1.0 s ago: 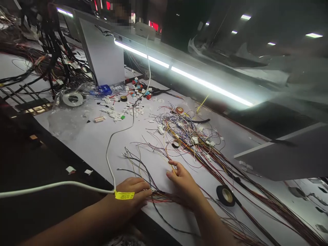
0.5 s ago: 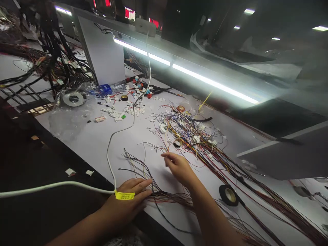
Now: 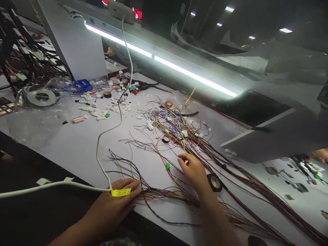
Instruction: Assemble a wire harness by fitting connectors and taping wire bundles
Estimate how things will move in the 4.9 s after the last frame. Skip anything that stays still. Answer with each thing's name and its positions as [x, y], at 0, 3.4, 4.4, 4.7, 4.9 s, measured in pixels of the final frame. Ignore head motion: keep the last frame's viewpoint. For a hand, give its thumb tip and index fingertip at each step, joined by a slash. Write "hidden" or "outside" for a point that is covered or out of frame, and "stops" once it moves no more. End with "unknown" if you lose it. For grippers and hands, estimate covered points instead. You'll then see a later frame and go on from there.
multicolored wire harness: [164, 195] [157, 197] [173, 180] [179, 183] [161, 185]
right hand: [180, 159]/[178, 158] [170, 183]/[169, 183] [119, 169]/[117, 140] [134, 166]/[128, 145] [162, 159]/[158, 153]

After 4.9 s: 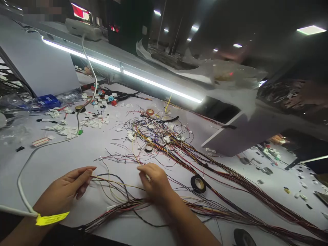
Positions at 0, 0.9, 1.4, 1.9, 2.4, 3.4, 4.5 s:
multicolored wire harness: [143, 202] [136, 205] [141, 205] [125, 213] [116, 217] [120, 215] [121, 213]
small white connector: hidden hidden [132, 143] [92, 163] [92, 173] [97, 175] [97, 179]
left hand: [95, 169]/[97, 171] [105, 158]/[107, 165] [137, 145]/[131, 150] [91, 160]/[92, 162] [89, 175]/[88, 170] [95, 177]/[96, 172] [94, 179]/[96, 174]
right hand: [144, 172]/[140, 167] [140, 146]/[138, 144] [151, 145]/[153, 140] [105, 170]/[103, 170] [100, 176]/[100, 179] [103, 174]/[102, 176] [107, 178]/[105, 179]

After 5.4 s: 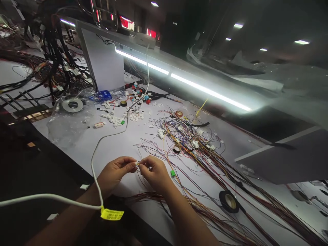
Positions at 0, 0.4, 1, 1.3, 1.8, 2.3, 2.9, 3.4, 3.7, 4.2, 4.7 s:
multicolored wire harness: [156, 197] [156, 198] [153, 198] [153, 198] [152, 199] [153, 200] [154, 198] [154, 198] [154, 198] [160, 198] [166, 200]
small white connector: [137, 164] [138, 165] [136, 163] [137, 165] [129, 162] [129, 157] [131, 160] stops
left hand: [136, 164]/[136, 162] [138, 166]/[137, 163] [136, 163]/[135, 161] [137, 165]/[136, 164] [129, 164]/[130, 164] [136, 160]/[135, 158] [131, 159]/[135, 158] [130, 159]/[136, 156] [131, 160]/[135, 157] [134, 164]/[134, 159] [132, 162]/[135, 158]
right hand: [141, 166]/[140, 168] [142, 167]/[140, 169] [140, 165]/[137, 167] [140, 166]/[138, 169] [134, 165]/[132, 165] [146, 171]/[143, 171] [156, 182]/[152, 182] [156, 181]/[152, 181] [156, 181]/[152, 182] [172, 186]/[176, 167] [217, 172]/[207, 159]

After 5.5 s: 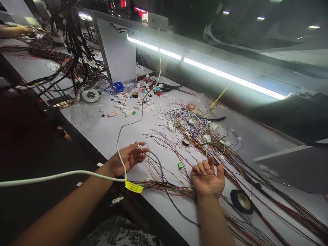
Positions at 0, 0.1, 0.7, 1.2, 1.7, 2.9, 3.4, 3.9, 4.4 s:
multicolored wire harness: [172, 189] [173, 188] [187, 197] [186, 194] [183, 194] stops
single thin wire: hidden hidden hidden hidden hidden hidden [219, 192] [215, 186] [151, 151]
left hand: [138, 144]/[145, 144] [139, 144]/[144, 144] [138, 147]/[141, 142] [139, 148]/[140, 143] [146, 158]/[146, 152] [210, 128]/[213, 119] [244, 180]/[243, 198] [169, 142]/[174, 149] [144, 147]/[152, 138]
right hand: [223, 165]/[213, 159] [223, 164]/[212, 159] [166, 173]/[164, 161] [160, 175]/[156, 165] [226, 138]/[221, 135] unknown

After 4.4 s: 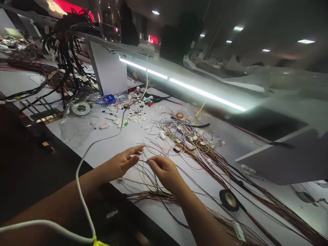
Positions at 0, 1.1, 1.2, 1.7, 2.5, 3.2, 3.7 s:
multicolored wire harness: [160, 197] [149, 193] stops
single thin wire: [146, 161] [144, 172] [144, 171] [145, 174] [147, 175] hidden hidden
left hand: [139, 158]/[146, 149] [138, 169]/[139, 168] [137, 167]/[139, 165] [138, 170]/[138, 166] [140, 171]/[139, 169] [142, 169]/[141, 167] [141, 168]/[140, 167]
right hand: [150, 162]/[146, 166] [142, 171]/[142, 172] [145, 170]/[144, 173] [148, 174]/[148, 178] [148, 174]/[150, 179] [147, 171]/[146, 173] [149, 172]/[147, 174]

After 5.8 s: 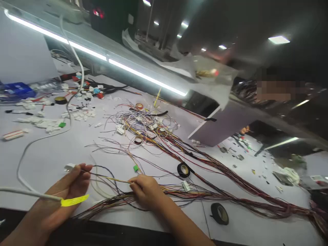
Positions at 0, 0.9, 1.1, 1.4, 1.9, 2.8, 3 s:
multicolored wire harness: [164, 191] [138, 206] [135, 207] [97, 224] [119, 179] [113, 179] [116, 179]
right hand: [131, 186]/[126, 185] [84, 218]/[80, 223] [82, 217]/[75, 221] [81, 197]/[80, 201] [120, 141]/[115, 148] [96, 157]/[98, 168] [99, 154]/[98, 165]

